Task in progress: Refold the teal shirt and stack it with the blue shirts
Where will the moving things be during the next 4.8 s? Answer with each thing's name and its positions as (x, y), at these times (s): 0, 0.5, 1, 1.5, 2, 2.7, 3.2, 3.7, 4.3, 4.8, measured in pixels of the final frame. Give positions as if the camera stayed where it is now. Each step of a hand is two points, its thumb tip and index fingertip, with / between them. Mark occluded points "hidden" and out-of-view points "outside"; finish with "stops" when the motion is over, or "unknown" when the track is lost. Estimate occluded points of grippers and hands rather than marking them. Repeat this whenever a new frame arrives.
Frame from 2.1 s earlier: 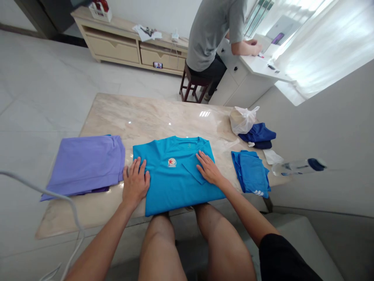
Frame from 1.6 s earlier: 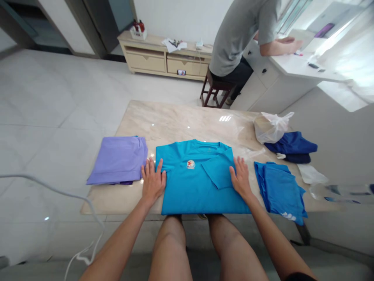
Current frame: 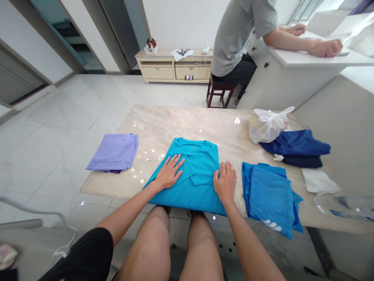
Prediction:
teal T-shirt with white print: (192, 176) (189, 177) (185, 178) (187, 167) (187, 139) (187, 145) (186, 157) stops
left hand: (183, 171)/(186, 159) (173, 167)/(172, 158) (171, 146)/(165, 149) (171, 118)/(168, 119) (163, 138)/(166, 137) (159, 163)/(161, 165) (142, 195)/(147, 196) (130, 275)/(145, 259) (121, 273)/(136, 258) (122, 273)/(136, 255)
right hand: (218, 171)/(221, 163) (217, 168)/(221, 162) (206, 153)/(209, 152) (212, 122)/(215, 122) (216, 145)/(214, 142) (220, 168)/(217, 170) (223, 208)/(218, 204) unknown

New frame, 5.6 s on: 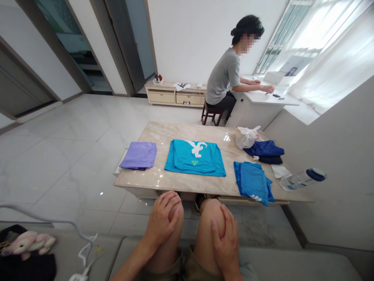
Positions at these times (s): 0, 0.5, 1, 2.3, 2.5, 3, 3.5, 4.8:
teal T-shirt with white print: (195, 158) (195, 158) (195, 158) (192, 157) (189, 156) (186, 158) (185, 159) (179, 167)
left hand: (176, 207)/(182, 200) (174, 207)/(181, 200) (173, 209)/(179, 202) (197, 179)/(196, 165) (204, 176)/(203, 162) (199, 172)/(201, 170) (195, 169)/(194, 169) (173, 186)/(175, 185)
right hand: (215, 221)/(221, 206) (217, 216)/(220, 205) (216, 164)/(218, 164) unknown

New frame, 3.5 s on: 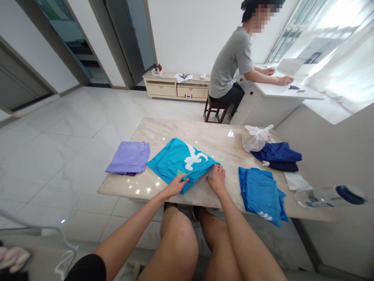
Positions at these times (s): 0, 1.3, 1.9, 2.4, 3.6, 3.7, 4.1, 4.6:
teal T-shirt with white print: (181, 163) (172, 175) (173, 177) (172, 179) (174, 174) (174, 176) (173, 177) (171, 169)
left hand: (191, 178)/(191, 177) (162, 201)/(166, 197) (161, 203)/(163, 197) (159, 203)/(162, 200) (157, 188)/(160, 184) (158, 191)/(162, 187) (157, 189)/(160, 190) (146, 170)/(147, 165)
right hand: (209, 177)/(212, 165) (201, 177)/(197, 178) (191, 192)/(191, 185) (195, 189)/(194, 187) (204, 172)/(202, 170) (205, 175)/(203, 172) (203, 170)/(202, 167) (192, 151)/(192, 146)

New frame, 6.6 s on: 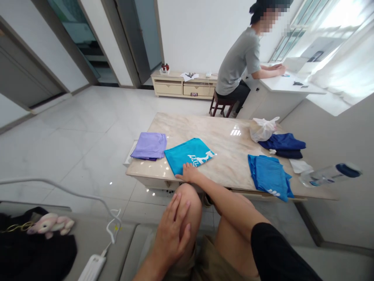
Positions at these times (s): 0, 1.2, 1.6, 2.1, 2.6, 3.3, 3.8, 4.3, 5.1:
teal T-shirt with white print: (188, 155) (199, 162) (197, 162) (198, 161) (197, 161) (206, 172) (203, 169) (206, 168) (201, 165)
left hand: (184, 221)/(189, 201) (213, 219)/(221, 198) (199, 194)/(204, 192) (183, 182)/(192, 173) (182, 178)/(186, 177) (198, 171)/(194, 172) (210, 200)/(215, 189) (199, 168)/(199, 161) (200, 242)/(212, 226)
right hand: (177, 175)/(183, 166) (212, 186)/(205, 171) (213, 181)/(204, 173) (211, 182)/(203, 175) (213, 178)/(206, 176) (221, 170)/(224, 175) (220, 166)/(221, 167) (215, 161)/(216, 160) (210, 164)/(216, 167)

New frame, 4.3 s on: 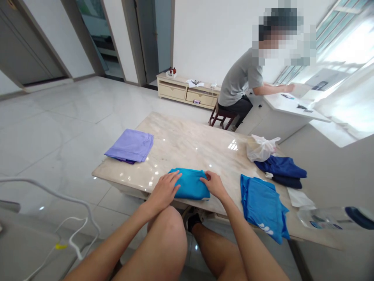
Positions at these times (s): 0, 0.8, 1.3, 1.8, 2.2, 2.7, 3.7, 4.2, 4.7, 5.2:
teal T-shirt with white print: (190, 183) (186, 178) (273, 221) outside (279, 202) (266, 203) stops
left hand: (178, 184)/(182, 174) outside outside/(132, 278) (132, 279)/(143, 264) (135, 280)/(144, 267) (167, 242)/(178, 228) (172, 245)/(171, 247) (142, 236)/(150, 220) (144, 249)/(155, 229) (150, 240)/(162, 225)
right hand: (202, 177)/(203, 176) (194, 181)/(201, 186) (303, 266)/(294, 250) outside (286, 224)/(288, 228) (209, 264)/(219, 236) (198, 241)/(196, 229) (188, 243)/(188, 229) (197, 249)/(196, 232) (210, 249)/(207, 235)

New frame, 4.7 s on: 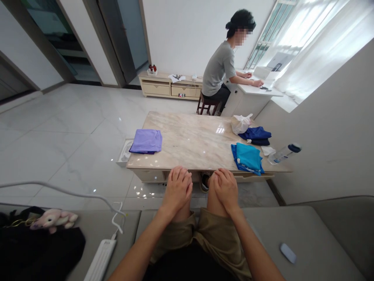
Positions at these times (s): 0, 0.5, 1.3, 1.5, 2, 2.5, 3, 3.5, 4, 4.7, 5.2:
lavender T-shirt: (147, 140) (147, 140) (147, 140) (147, 140) (147, 140) (172, 141) (203, 142) (198, 138) (204, 151) (209, 138) (209, 138)
left hand: (191, 183)/(193, 174) (192, 179)/(196, 172) (193, 180)/(198, 173) (175, 161)/(177, 156) (153, 146)/(149, 145) unknown
right hand: (217, 176)/(214, 172) (223, 176)/(220, 172) (221, 176)/(218, 172) (222, 175)/(218, 171) (226, 175)/(221, 170) (222, 168)/(218, 168) (206, 138)/(203, 137) (223, 133)/(220, 128) (229, 140)/(225, 138) (228, 130)/(225, 124) (211, 126)/(221, 115)

